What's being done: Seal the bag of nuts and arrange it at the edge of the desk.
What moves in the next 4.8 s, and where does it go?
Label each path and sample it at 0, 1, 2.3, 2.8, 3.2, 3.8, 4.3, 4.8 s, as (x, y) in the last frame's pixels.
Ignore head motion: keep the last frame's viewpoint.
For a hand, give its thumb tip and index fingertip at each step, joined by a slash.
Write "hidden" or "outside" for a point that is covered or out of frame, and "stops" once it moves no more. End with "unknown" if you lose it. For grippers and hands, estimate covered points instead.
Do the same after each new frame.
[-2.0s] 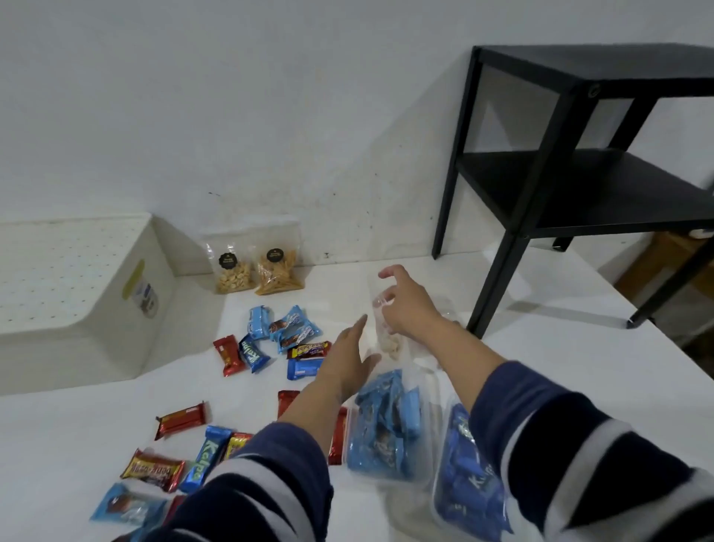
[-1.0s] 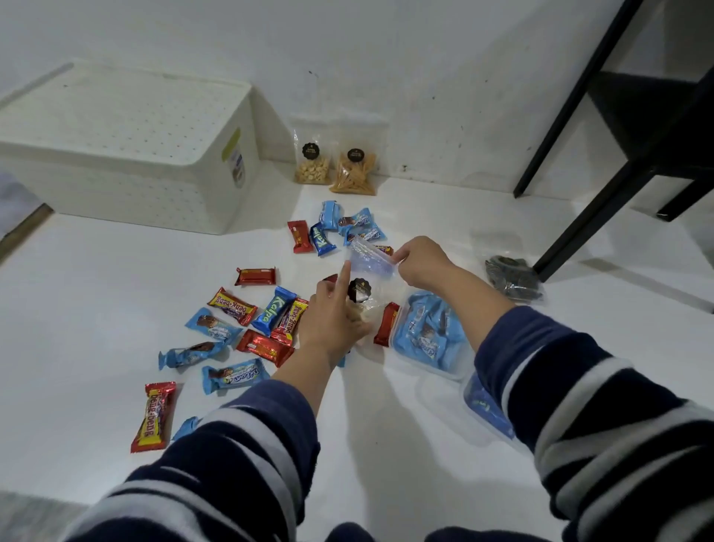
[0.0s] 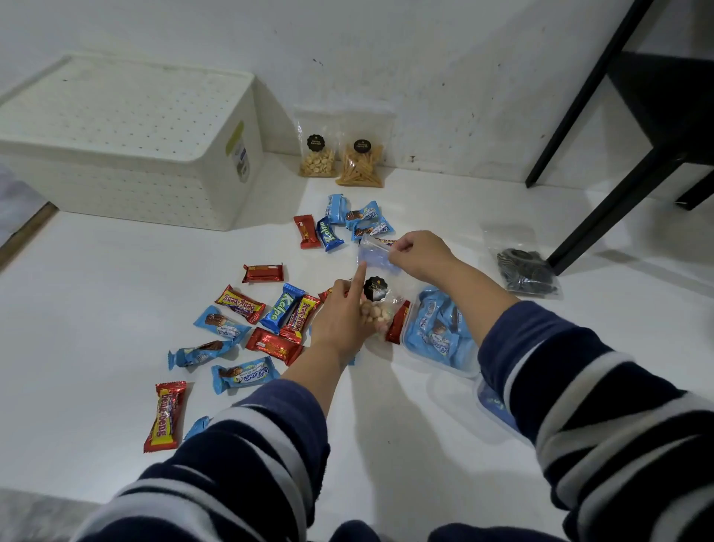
clear bag of pink and white nuts: (377, 293) (386, 295) (381, 289) (379, 303) (379, 299) (374, 261) (402, 162) (405, 159)
left hand: (383, 321)/(360, 257) (391, 324)/(375, 258) (393, 298)/(368, 260) (378, 253)/(386, 262) (376, 267)/(372, 262) (353, 279)/(360, 234) (390, 170)/(390, 140) (398, 181)/(400, 157)
right hand: (395, 253)/(394, 259) (398, 245)/(390, 249) (421, 260)/(404, 258) (400, 259)/(397, 265) (406, 257)/(399, 264) (391, 268)/(389, 230) (411, 163)/(416, 132) (423, 176)/(423, 157)

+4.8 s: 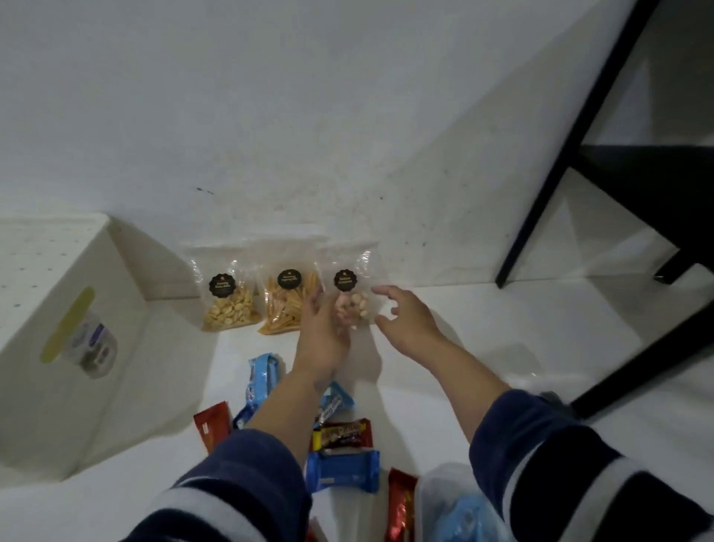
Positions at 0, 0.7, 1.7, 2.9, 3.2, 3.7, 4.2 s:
clear bag of dark round snacks: hidden (556, 431) (483, 490) outside outside outside outside
left hand: (345, 324)/(341, 288) (516, 412)/(494, 381) (427, 411)/(399, 368) outside/(404, 449) outside/(409, 451) outside/(425, 453) outside/(445, 457)
right hand: (378, 313)/(372, 285) (538, 449)/(537, 412) (487, 393)/(475, 365) (540, 430)/(535, 424) (548, 457)/(539, 445) (526, 456)/(517, 449) (521, 445)/(508, 440)

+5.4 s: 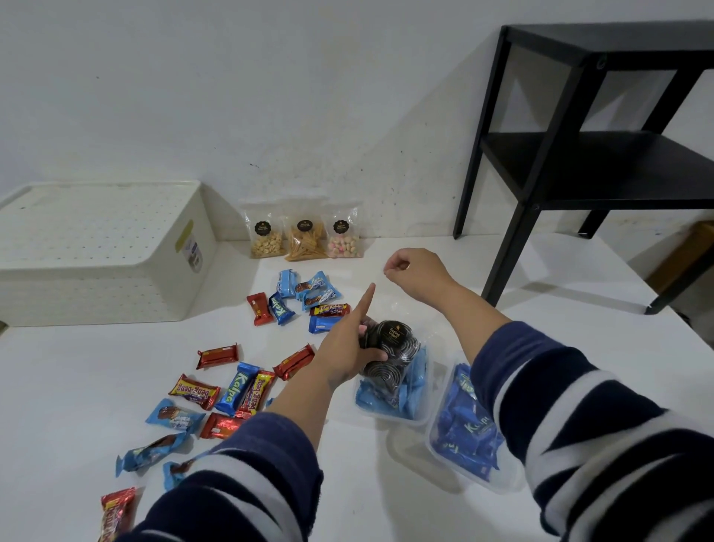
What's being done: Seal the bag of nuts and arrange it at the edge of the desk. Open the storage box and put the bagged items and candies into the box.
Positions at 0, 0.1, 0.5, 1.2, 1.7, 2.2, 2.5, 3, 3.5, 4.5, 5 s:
clear bag of dark round snacks: (392, 346) (391, 346) (387, 337) (389, 342) (384, 336) (375, 307) (381, 248) (380, 234) (377, 239) stops
left hand: (384, 355)/(373, 283) (384, 355)/(372, 284) (387, 336)/(352, 280) (390, 282)/(398, 291) (376, 323)/(366, 297) (361, 303)/(357, 275) (366, 254)/(364, 226) (362, 239)/(365, 216) (306, 258)/(313, 241) outside outside
right hand: (388, 269)/(383, 272) (387, 269)/(382, 272) (417, 282)/(411, 279) (406, 281)/(406, 291) (405, 271)/(400, 277) (385, 301)/(392, 274) (388, 247)/(393, 222) (387, 237)/(390, 213) (331, 259)/(338, 240) (4, 296)/(42, 269) (94, 238)/(132, 223)

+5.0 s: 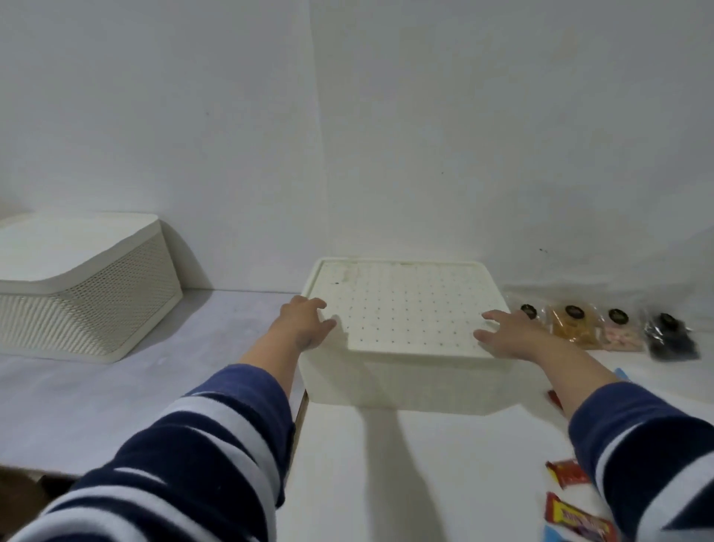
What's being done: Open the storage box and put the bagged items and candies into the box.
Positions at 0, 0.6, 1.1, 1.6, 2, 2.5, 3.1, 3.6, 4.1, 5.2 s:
white perforated box lid: (404, 306) (404, 316) (397, 327) (358, 488) (356, 528) (359, 521) (326, 470) stops
clear bag of peanuts: (530, 314) (530, 314) (530, 314) (530, 314) (530, 314) (530, 314) (530, 314) (530, 314) (533, 321) (462, 271)
clear bag of orange snack sticks: (573, 323) (573, 323) (573, 323) (573, 323) (573, 323) (573, 323) (573, 323) (573, 323) (569, 327) (526, 272)
left hand: (335, 318)/(323, 302) (345, 291)/(319, 280) (314, 313)/(281, 287) (248, 513)/(211, 459) (251, 537)/(222, 490) (256, 528)/(230, 475) (483, 484)/(472, 448) (581, 371)/(561, 346) (539, 330)/(525, 302) (451, 285)/(456, 239)
right hand: (473, 328)/(483, 311) (459, 292)/(489, 279) (465, 316)/(511, 288) (429, 512)/(488, 460) (409, 537)/(462, 490) (420, 536)/(450, 490) outside/(591, 495) (621, 377)/(613, 358) (577, 337)/(581, 305) (533, 288)/(547, 244)

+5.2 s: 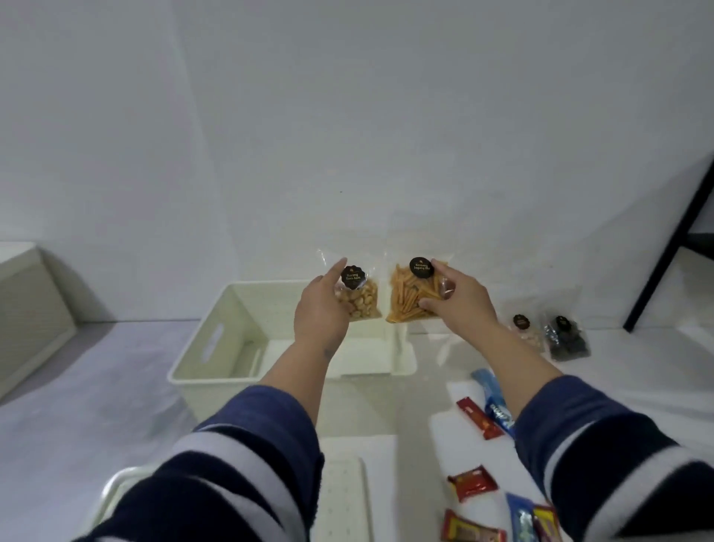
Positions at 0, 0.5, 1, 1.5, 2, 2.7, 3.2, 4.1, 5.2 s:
clear bag of pink and white nuts: (523, 330) (523, 330) (523, 330) (523, 330) (523, 330) (523, 330) (523, 330) (522, 334) (382, 312)
clear bag of dark round snacks: (564, 334) (564, 334) (564, 334) (564, 334) (564, 334) (564, 334) (564, 334) (562, 335) (468, 307)
clear bag of peanuts: (356, 288) (269, 342) (271, 337) (270, 332) (264, 338) stops
clear bag of orange snack sticks: (417, 286) (328, 332) (299, 333) (301, 333) (308, 338) stops
left hand: (340, 304)/(344, 257) (244, 345)/(256, 311) (256, 339)/(264, 310) (272, 334)/(267, 324) (392, 380)/(393, 360) (591, 439)/(577, 419) (560, 378)/(552, 370) (520, 346)/(511, 313) (367, 338)/(360, 280)
right hand: (418, 302)/(431, 259) (321, 343)/(336, 306) (307, 334)/(307, 310) (318, 334)/(321, 318) (410, 390)/(420, 361) (683, 467)/(663, 438) (645, 393)/(628, 379) (573, 347)/(563, 315) (484, 325)/(481, 271)

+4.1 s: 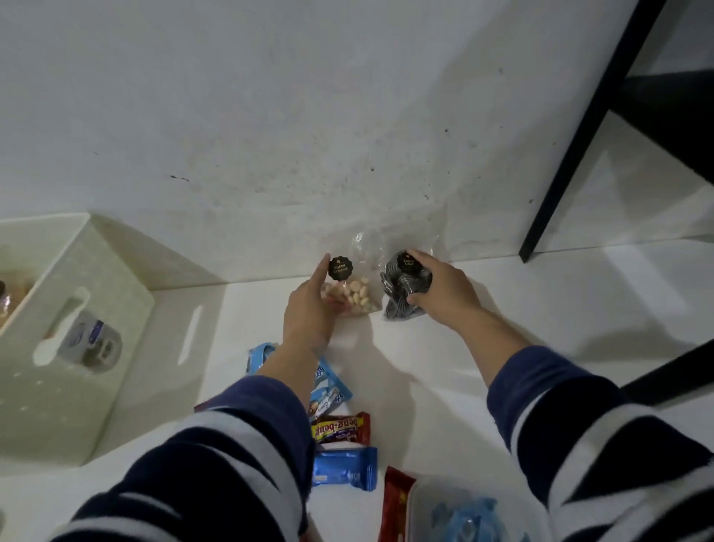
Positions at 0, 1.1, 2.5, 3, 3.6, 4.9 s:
clear bag of pink and white nuts: (348, 282) outside outside outside stops
clear bag of dark round snacks: (406, 279) outside (1, 314) (29, 319) stops
clear tub of light blue candies: (471, 515) (471, 515) (471, 515) (471, 515) (471, 515) outside
left hand: (331, 305)/(325, 253) outside outside outside outside outside
right hand: (411, 302)/(410, 249) outside outside outside outside outside

